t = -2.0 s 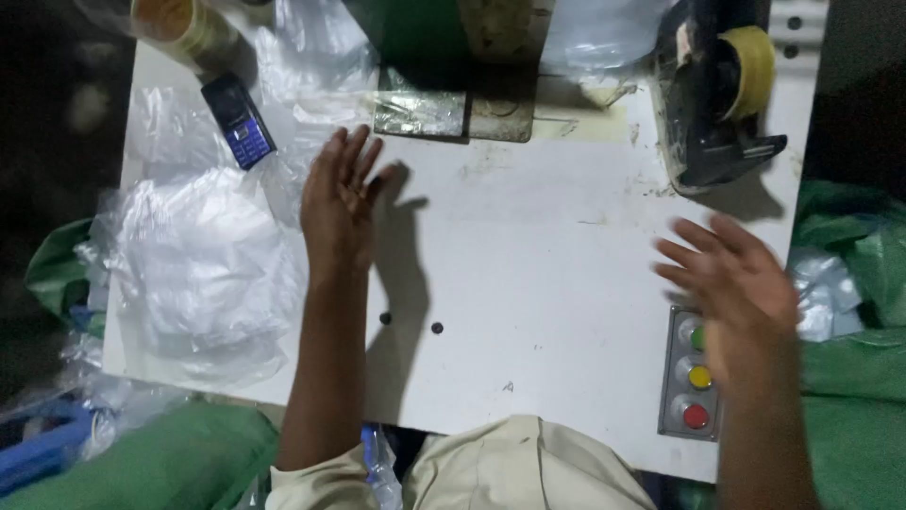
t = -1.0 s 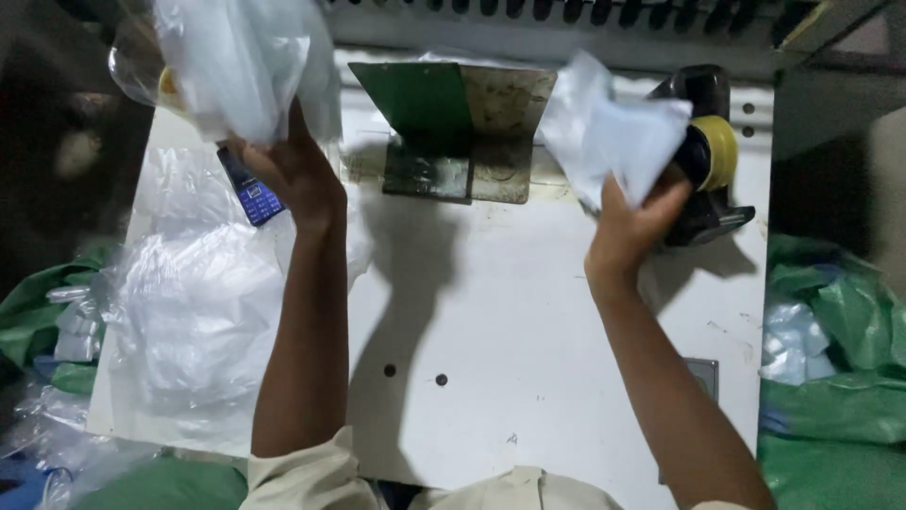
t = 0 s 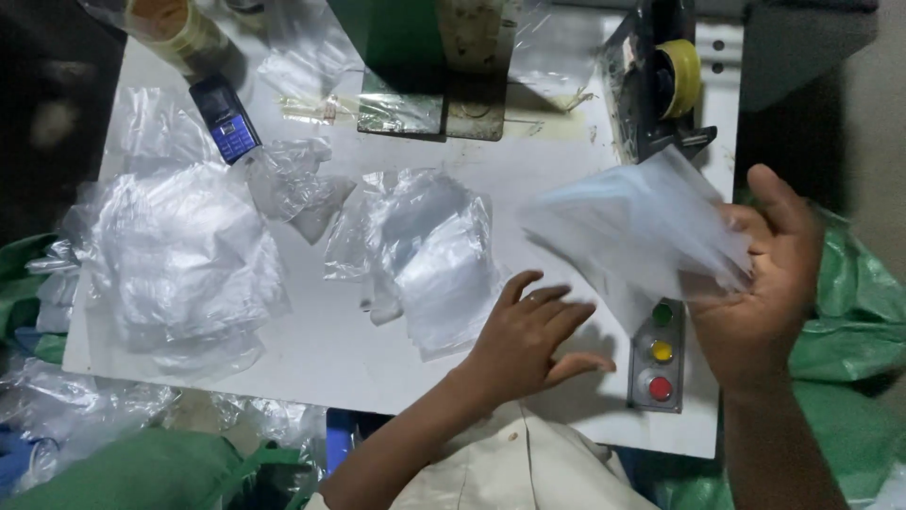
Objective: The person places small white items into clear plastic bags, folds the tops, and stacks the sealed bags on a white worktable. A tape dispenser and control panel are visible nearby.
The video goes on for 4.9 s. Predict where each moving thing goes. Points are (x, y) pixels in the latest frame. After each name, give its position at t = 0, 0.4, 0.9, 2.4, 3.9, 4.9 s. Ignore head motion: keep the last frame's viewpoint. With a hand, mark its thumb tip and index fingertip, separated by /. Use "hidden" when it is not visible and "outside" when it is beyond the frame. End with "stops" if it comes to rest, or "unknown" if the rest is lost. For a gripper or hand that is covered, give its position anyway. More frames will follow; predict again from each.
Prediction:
stack of small clear plastic bags: (640, 229) (524, 387) (530, 404) (577, 347) (542, 365) hidden
clear plastic packing bag: hidden hidden hidden (252, 243) (171, 269) (464, 313)
left hand: (607, 369)/(593, 313) (519, 428)/(524, 380) (508, 453)/(530, 451) (528, 382)/(495, 327) (221, 267)/(234, 284) (472, 335)/(469, 357)
right hand: (659, 263)/(764, 179) (548, 489)/(541, 416) (598, 432)/(593, 372) (595, 374)/(612, 359) (538, 375)/(561, 367) (517, 385)/(494, 372)

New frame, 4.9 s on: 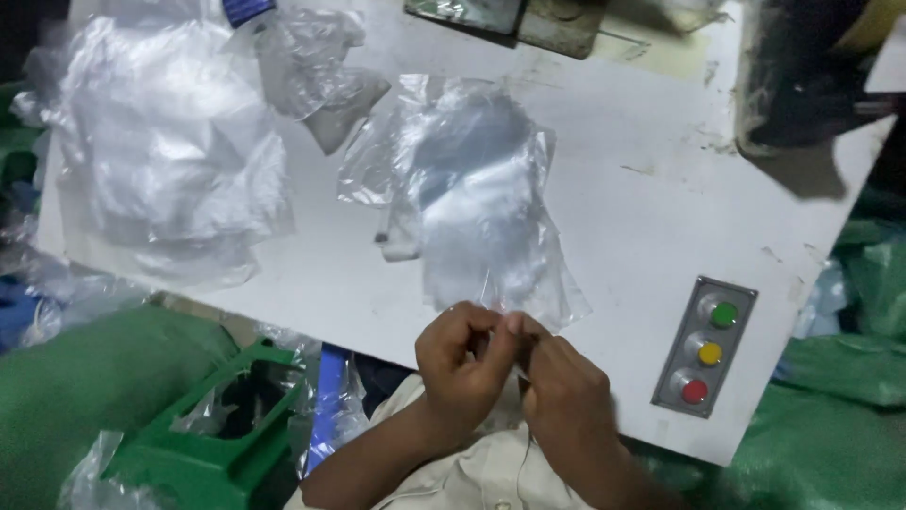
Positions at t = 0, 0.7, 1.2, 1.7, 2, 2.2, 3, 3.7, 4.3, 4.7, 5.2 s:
stack of small clear plastic bags: hidden (576, 325) (604, 320) (585, 358) (570, 357) (570, 359) (586, 271) (585, 275) (595, 271) (651, 351) (664, 319)
clear plastic packing bag: (517, 300) (595, 324) (622, 308) (596, 348) (577, 346) (575, 347) (593, 268) (589, 274) (597, 269) (654, 351) (665, 319)
left hand: (512, 318)/(501, 341) (654, 391)/(650, 370) (596, 297)/(623, 268) (595, 336)/(603, 314) (570, 313)/(557, 307) (565, 309)/(558, 308) (591, 296)/(587, 284) (607, 301)/(600, 298) (634, 318)/(628, 316) (650, 349)/(650, 335) (577, 325)/(583, 313)
right hand: (543, 370)/(520, 352) (645, 336)/(631, 329) (636, 324)/(653, 292) (595, 369)/(654, 304) (595, 341)/(599, 313) (595, 330)/(597, 311) (862, 44)/(867, 59) (894, 107)/(878, 135) (671, 299)/(670, 313) (667, 323)/(701, 294) (667, 315)/(679, 296)

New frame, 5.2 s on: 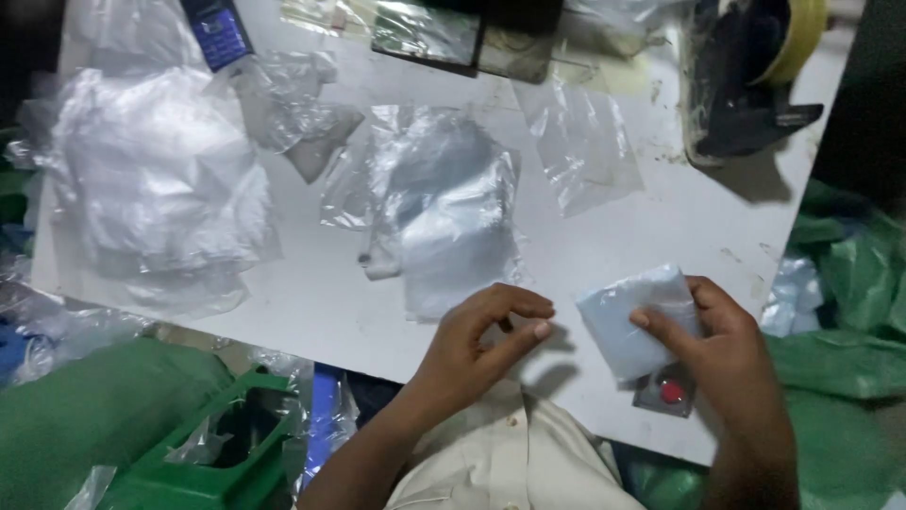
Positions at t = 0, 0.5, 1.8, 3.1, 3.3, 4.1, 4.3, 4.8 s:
stack of small clear plastic bags: (640, 320) (643, 301) stops
stack of small clear plastic bags: (446, 210) (457, 217) (534, 302) (489, 322) (484, 314) (451, 285) (488, 287) (493, 252)
clear plastic packing bag: (640, 320) (643, 301) stops
clear plastic packing bag: (580, 144) (565, 152) hidden (487, 296) (524, 302) (497, 288) (556, 294) (546, 255)
left hand: (547, 326)/(554, 315) (424, 201)/(367, 179) (472, 356)/(437, 287) (420, 273)/(438, 295) (443, 275)/(448, 287) (521, 351)/(511, 331) (547, 330)/(544, 319) (496, 298)/(499, 245)
right hand: (638, 316)/(650, 298) (581, 197)/(586, 190) (525, 343)/(534, 316) (506, 324)/(511, 316) (537, 331)/(545, 292) (517, 337)/(499, 336) (531, 326)/(535, 316) (512, 287)/(531, 273)

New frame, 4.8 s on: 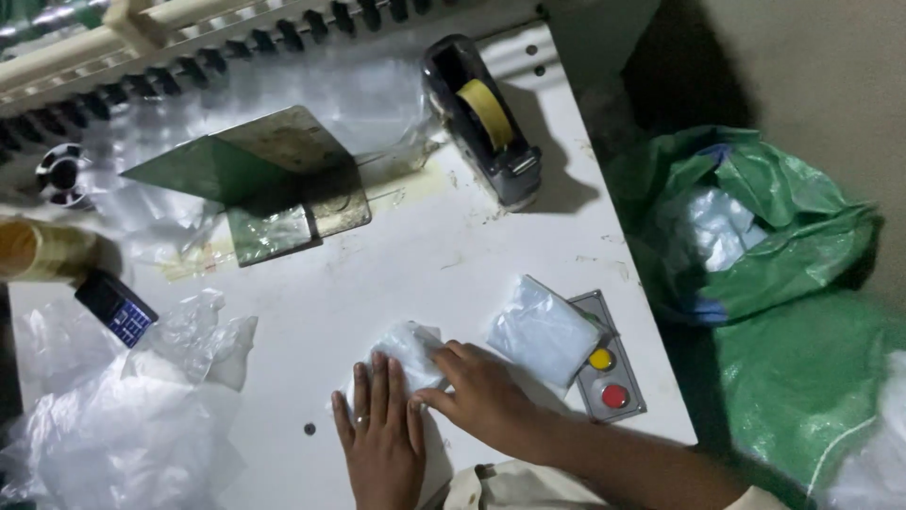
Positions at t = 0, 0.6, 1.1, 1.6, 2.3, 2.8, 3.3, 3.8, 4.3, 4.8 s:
stack of small clear plastic bags: (544, 331) (544, 331) (544, 331) (544, 331) (544, 331) (544, 331) (544, 331) (544, 331) (544, 331) (581, 313)
stack of small clear plastic bags: (403, 361) (406, 422) (396, 433) (421, 455) (352, 437) (360, 423) (375, 418) (383, 407) (465, 418) (578, 308)
clear plastic packing bag: (544, 331) (544, 331) (544, 331) (544, 331) (544, 331) (544, 331) (544, 331) (544, 331) (544, 331) (581, 313)
clear plastic packing bag: (403, 361) (406, 422) (396, 433) (421, 455) (352, 437) (360, 423) (375, 418) (383, 407) (465, 418) (578, 308)
left hand: (414, 402)/(390, 360) (400, 405)/(385, 400) (382, 418)/(374, 406) (395, 436)/(394, 426) (368, 458)/(361, 470) (391, 451)/(384, 453) (408, 447)/(398, 449) (416, 435)/(415, 441) (415, 430)/(402, 420) (426, 409)/(430, 400)
right hand: (418, 388)/(430, 366) (431, 463)/(411, 426) (426, 478)/(395, 446) (418, 437)/(420, 425) (496, 137)/(520, 148) (526, 191)/(546, 204) (548, 187)/(567, 209) (461, 378)/(476, 393) (469, 415)/(475, 393) (578, 311)/(591, 282)

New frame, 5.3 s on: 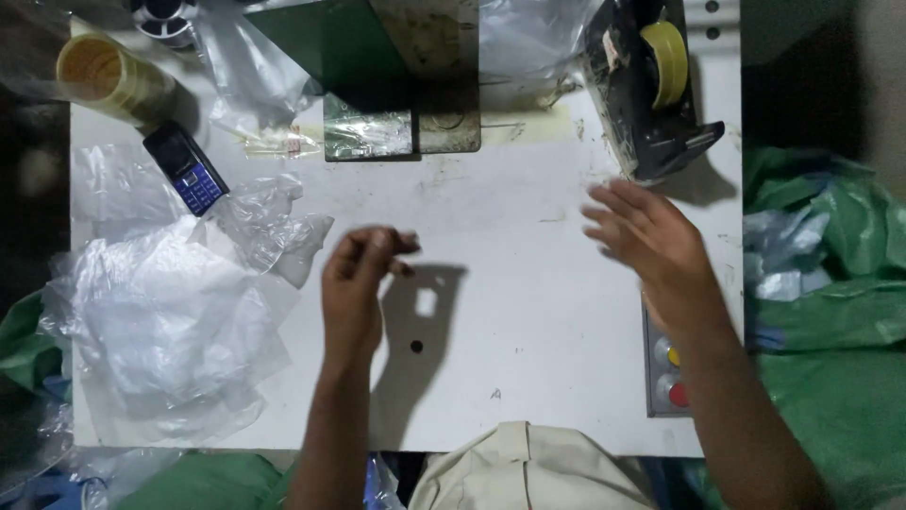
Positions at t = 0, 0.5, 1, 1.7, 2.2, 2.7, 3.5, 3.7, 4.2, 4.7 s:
stack of small clear plastic bags: (535, 40) (532, 17) (543, 95) (569, 328) (591, 480) (576, 487) (563, 479) (568, 481) (537, 476) (553, 444)
stack of small clear plastic bags: (255, 71) (253, 53) (163, 78) (425, 323) stops
single small clear plastic bag: hidden hidden hidden (478, 97) (456, 102) (445, 92) (442, 109) (448, 117) hidden hidden
left hand: (385, 238)/(392, 238) (253, 37)/(233, 82) (244, 134)/(220, 117) (543, 333)/(562, 320) outside/(578, 507) (523, 502)/outside (521, 507)/outside (526, 507)/outside outside/(539, 458) (528, 450)/(489, 489)
right hand: (609, 226)/(620, 187) outside/(555, 14) (551, 164)/(563, 167) (623, 348)/(600, 324) (464, 99)/(498, 86) (469, 104)/(479, 111) (452, 120)/(452, 120) (488, 123)/(490, 127) (615, 460)/(579, 435) (633, 441)/(636, 380)

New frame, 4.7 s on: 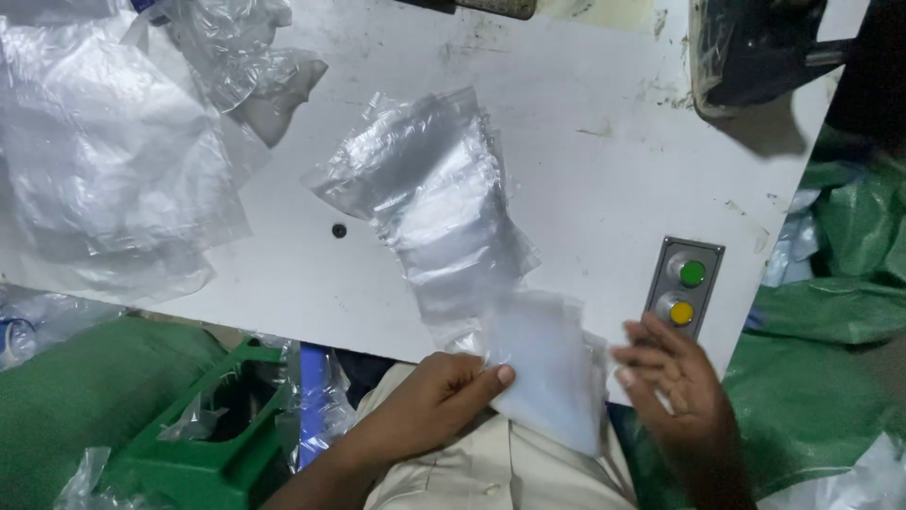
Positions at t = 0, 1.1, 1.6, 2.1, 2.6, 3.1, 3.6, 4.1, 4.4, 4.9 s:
stack of small clear plastic bags: (541, 368) (571, 294) (557, 279) (556, 300) (466, 337) (474, 321) (517, 274) (557, 277) (590, 258) (574, 259)
clear plastic packing bag: hidden (78, 171) (78, 171) (91, 149) (435, 302) (475, 264) (519, 276) (578, 283) (604, 255) (571, 255)
left hand: (510, 370)/(459, 402) (547, 324)/(550, 313) (199, 217)/(192, 231) (187, 166)/(182, 177) (412, 298)/(399, 312) (473, 287)/(469, 309) (551, 292)/(538, 294) (628, 354)/(615, 329) (561, 301)/(594, 257) (549, 233)/(549, 233)
right hand: (617, 379)/(633, 319) (583, 356)/(588, 295) (529, 319)/(537, 281) (525, 323)/(562, 283) (467, 349)/(468, 300) (506, 353)/(483, 307) (548, 340)/(536, 288) (622, 325)/(606, 291) (616, 283)/(617, 271) (552, 339)/(592, 291)

